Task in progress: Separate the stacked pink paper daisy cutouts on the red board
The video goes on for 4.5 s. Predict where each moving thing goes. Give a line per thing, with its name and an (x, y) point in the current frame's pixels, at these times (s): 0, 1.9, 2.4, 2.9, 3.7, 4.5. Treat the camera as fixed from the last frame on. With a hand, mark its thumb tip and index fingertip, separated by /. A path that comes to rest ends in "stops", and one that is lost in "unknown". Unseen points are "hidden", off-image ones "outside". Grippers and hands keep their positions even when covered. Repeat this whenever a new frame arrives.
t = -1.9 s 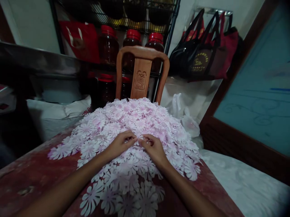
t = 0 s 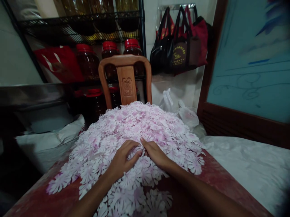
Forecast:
pink paper daisy cutout: (141, 146) hidden hidden (136, 150) (137, 149) (138, 145)

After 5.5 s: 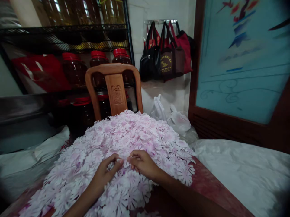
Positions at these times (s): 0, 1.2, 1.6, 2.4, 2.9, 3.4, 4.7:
pink paper daisy cutout: (126, 159) (124, 161) (123, 161) (123, 161) (124, 162) (123, 163) (123, 165)
left hand: (124, 160)/(122, 166) (120, 163)/(122, 165) (120, 165)/(120, 166) unknown

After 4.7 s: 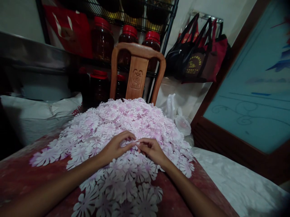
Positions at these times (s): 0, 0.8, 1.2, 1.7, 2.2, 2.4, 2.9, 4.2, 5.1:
pink paper daisy cutout: (135, 142) (134, 142) (135, 142) (135, 143) (133, 146) (134, 146) (145, 131) hidden hidden
left hand: (136, 143)/(136, 140) (134, 143)/(133, 141) (135, 143)/(133, 139) (133, 143)/(136, 143) (136, 146)/(137, 142) (137, 146)/(137, 143) (127, 129)/(126, 129) (131, 138)/(133, 134) (132, 140)/(131, 141)
right hand: (137, 144)/(134, 145) (136, 145)/(135, 143) (136, 145)/(136, 144) (135, 149)/(133, 144) (135, 148)/(131, 148) (136, 147)/(133, 149) (150, 132)/(148, 131) (136, 148)/(135, 149) (137, 147)/(137, 144)

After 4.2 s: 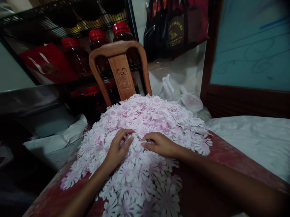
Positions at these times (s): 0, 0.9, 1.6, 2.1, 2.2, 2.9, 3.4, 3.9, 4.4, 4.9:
left hand: (133, 137)/(135, 133) (135, 139)/(135, 141) (136, 139)/(135, 142) (136, 139)/(133, 143) (135, 139)/(134, 143) (138, 138)/(137, 140) (138, 140)/(136, 146) (137, 140)/(134, 146) (136, 140)/(135, 145) (137, 142)/(137, 147)
right hand: (142, 145)/(143, 146) (142, 145)/(142, 141) (144, 138)/(146, 144) (144, 139)/(146, 145) (143, 140)/(147, 145) (143, 138)/(144, 143) (143, 139)/(146, 145) (143, 139)/(145, 144) (141, 143)/(142, 143) (142, 143)/(145, 147)

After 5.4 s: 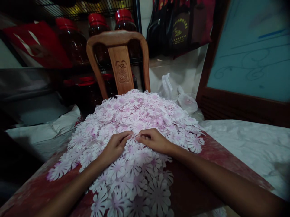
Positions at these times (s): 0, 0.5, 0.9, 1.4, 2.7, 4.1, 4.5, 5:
left hand: (132, 136)/(135, 135) (134, 137)/(130, 134) (133, 137)/(131, 137) (134, 137)/(128, 145) (134, 139)/(132, 134) (133, 137)/(132, 140) stops

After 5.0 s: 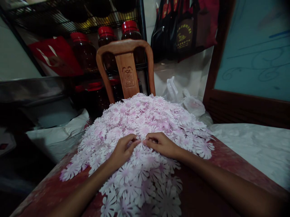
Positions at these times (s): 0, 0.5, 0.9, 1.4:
right hand: (144, 142)/(147, 147) (143, 145)/(140, 132) (144, 141)/(145, 145) (144, 143)/(142, 137)

